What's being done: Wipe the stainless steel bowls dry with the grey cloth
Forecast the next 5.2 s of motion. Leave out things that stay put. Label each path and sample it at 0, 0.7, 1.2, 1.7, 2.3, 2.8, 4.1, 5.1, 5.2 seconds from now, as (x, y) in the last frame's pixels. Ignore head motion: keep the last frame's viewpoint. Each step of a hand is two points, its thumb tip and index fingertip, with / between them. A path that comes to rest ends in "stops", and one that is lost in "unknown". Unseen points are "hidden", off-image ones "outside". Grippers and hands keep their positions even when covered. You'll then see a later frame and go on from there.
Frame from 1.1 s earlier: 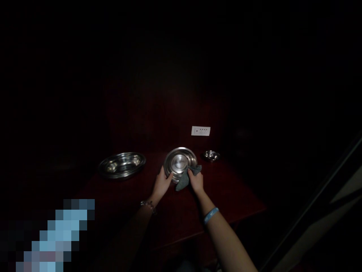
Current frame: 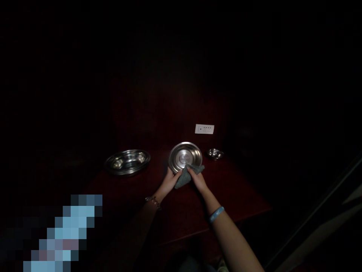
grey cloth: (186, 176) (194, 173) (189, 174) (190, 174) stops
left hand: (182, 170)/(176, 161) (178, 170)/(173, 160) (180, 169)/(180, 166) (179, 167)/(177, 161) (173, 164)/(173, 159) (183, 169)/(176, 160) (180, 169)/(178, 161) (177, 166)/(174, 160) (180, 167)/(176, 161)
right hand: (189, 169)/(187, 166) (198, 166)/(196, 167) (191, 167)/(190, 165) (192, 167)/(192, 165) (193, 167)/(193, 164) (194, 167)/(193, 167) (196, 165)/(196, 168) unknown

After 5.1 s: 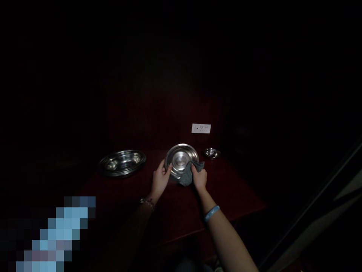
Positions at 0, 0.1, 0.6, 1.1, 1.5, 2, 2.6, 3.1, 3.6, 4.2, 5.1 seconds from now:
left hand: (173, 166)/(170, 160) (176, 167)/(172, 160) (171, 164)/(172, 164) (181, 170)/(182, 165) (169, 162)/(168, 158) (178, 168)/(173, 161) (173, 167)/(171, 161) (177, 169)/(174, 165) (176, 169)/(173, 164) (170, 168)/(170, 168) (174, 170)/(171, 162)

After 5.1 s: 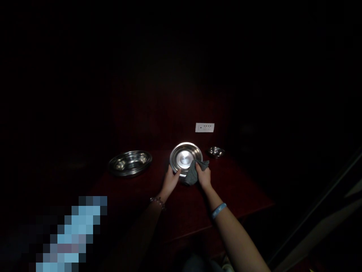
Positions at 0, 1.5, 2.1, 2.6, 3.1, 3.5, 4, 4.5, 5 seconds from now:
left hand: (180, 169)/(177, 161) (180, 168)/(176, 158) (181, 170)/(184, 162) (184, 171)/(187, 162) (180, 166)/(171, 156) (183, 168)/(181, 163) (183, 168)/(178, 161) (179, 170)/(173, 159) (182, 170)/(182, 162)

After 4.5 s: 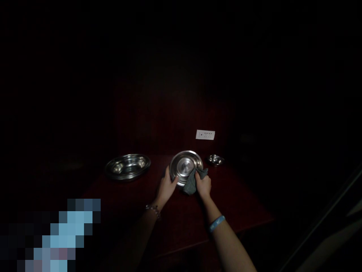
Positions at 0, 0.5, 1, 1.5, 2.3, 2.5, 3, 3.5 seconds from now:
medium stainless steel bowl: (186, 168) (190, 165) (191, 165) (188, 167) (179, 168) (177, 168) (178, 172) (181, 173)
grey cloth: (193, 181) (195, 179) (196, 179) (193, 182) (209, 170) (210, 171) (188, 172) (197, 166)
left hand: (178, 176)/(172, 164) (181, 176)/(181, 168) (183, 185)/(186, 176) (179, 183)/(186, 176) unknown
right hand: (197, 172)/(196, 177) (199, 171)/(198, 174) (200, 171)/(197, 175) (198, 171)/(195, 174) (216, 169)/(210, 166) (215, 170)/(211, 167) (187, 177)/(185, 167) (197, 168)/(193, 160)

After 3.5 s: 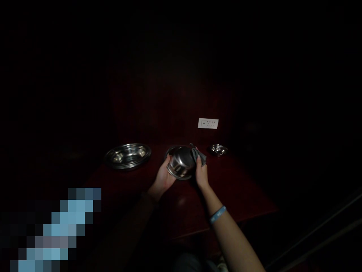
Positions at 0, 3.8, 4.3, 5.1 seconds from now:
grey cloth: (198, 156) (201, 161) (201, 162) (196, 164)
right hand: (199, 157)/(195, 149) (203, 158)/(197, 158) (204, 159)/(197, 157) (195, 159)/(188, 162)

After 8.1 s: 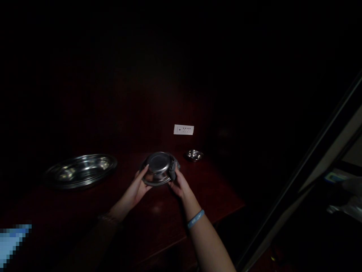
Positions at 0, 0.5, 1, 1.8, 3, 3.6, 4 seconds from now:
medium stainless steel bowl: (159, 168) (158, 177) (165, 171) (155, 173) (157, 175) (163, 172) (159, 170)
grey cloth: (173, 169) (175, 171) (183, 171) (169, 174) (176, 172) (181, 172) (175, 172)

